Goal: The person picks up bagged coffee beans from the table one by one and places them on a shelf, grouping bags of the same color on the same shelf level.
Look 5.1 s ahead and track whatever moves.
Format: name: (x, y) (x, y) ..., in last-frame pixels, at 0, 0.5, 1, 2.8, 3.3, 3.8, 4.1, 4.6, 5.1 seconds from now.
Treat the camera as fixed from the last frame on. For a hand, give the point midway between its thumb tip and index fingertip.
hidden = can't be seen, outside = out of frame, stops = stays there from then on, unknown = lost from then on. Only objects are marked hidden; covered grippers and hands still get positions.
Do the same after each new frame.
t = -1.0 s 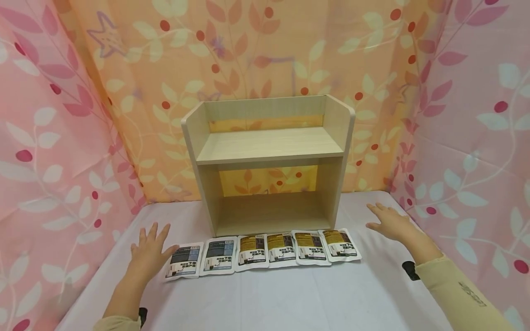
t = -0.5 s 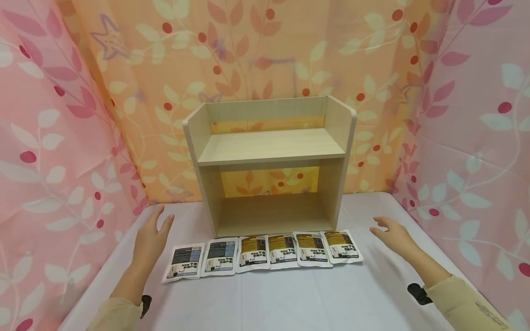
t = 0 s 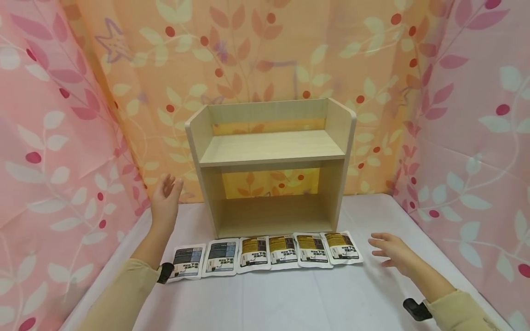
yellow and white coffee bag: (342, 247) (342, 247) (342, 247) (338, 241) (339, 240) (338, 239) (339, 236) (341, 228) (342, 223)
left hand: (173, 177) (187, 163) (186, 147) (192, 137) stops
right hand: (371, 238) (371, 245) (369, 251) (350, 249) (351, 246) (351, 246) (353, 244) (354, 235) (356, 231)

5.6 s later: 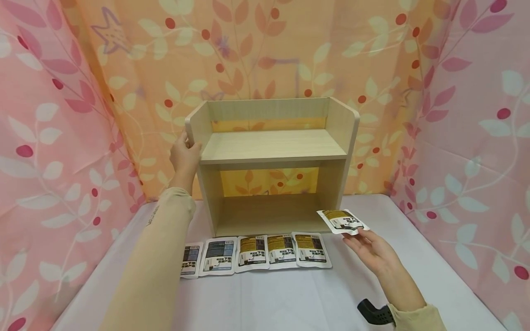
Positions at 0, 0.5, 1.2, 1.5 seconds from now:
yellow and white coffee bag: (343, 221) (345, 217) (344, 209) hidden
right hand: (358, 230) (361, 226) (362, 219) unknown

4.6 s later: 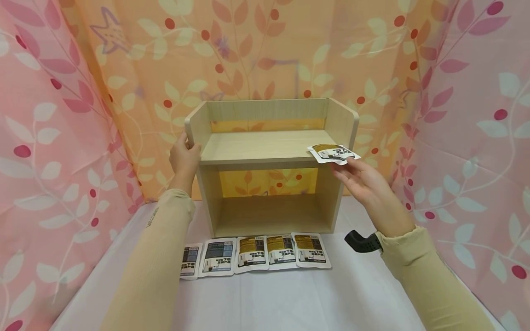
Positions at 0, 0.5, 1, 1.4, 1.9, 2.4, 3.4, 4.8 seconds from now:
yellow and white coffee bag: (333, 154) (328, 149) (326, 148) (323, 146) stops
right hand: (346, 156) (339, 154) (335, 156) (335, 152) (344, 153) (351, 176) (354, 217) (350, 260)

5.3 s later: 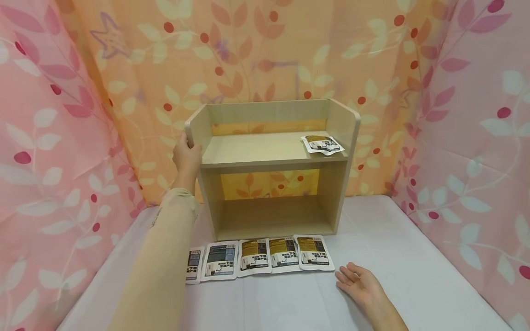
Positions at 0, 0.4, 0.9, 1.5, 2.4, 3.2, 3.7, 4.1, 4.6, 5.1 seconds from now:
yellow and white coffee bag: (313, 253) (313, 253) (312, 250) (312, 248) (310, 245) (314, 241) (312, 234) (311, 229) (310, 225) (308, 220)
right hand: (350, 266) (346, 267) (336, 267) (330, 257) (324, 251) (330, 247) (330, 242) (329, 237) (329, 232) (328, 228)

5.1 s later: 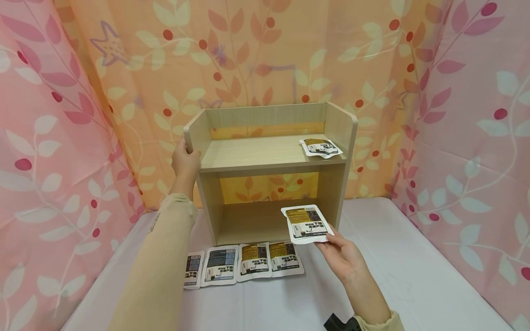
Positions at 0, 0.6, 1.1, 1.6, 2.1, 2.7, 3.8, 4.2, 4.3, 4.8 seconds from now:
yellow and white coffee bag: (307, 223) (307, 217) (306, 210) (303, 201) (298, 188) (292, 173) (280, 162) (281, 154) (282, 152) (282, 148)
right hand: (327, 231) (327, 222) (325, 217) (324, 208) unknown

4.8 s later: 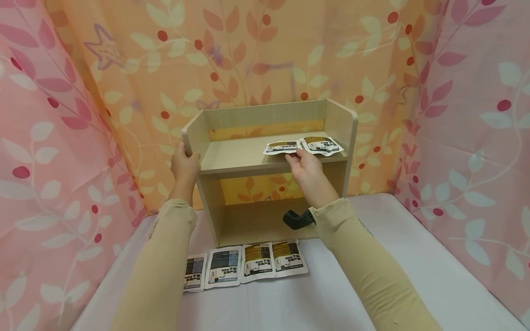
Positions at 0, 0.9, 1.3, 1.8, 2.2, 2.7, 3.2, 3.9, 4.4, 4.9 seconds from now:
right hand: (299, 148) (298, 147) (301, 151) (302, 151) (308, 160) (313, 179) (317, 196) (320, 211) (318, 226) (320, 238)

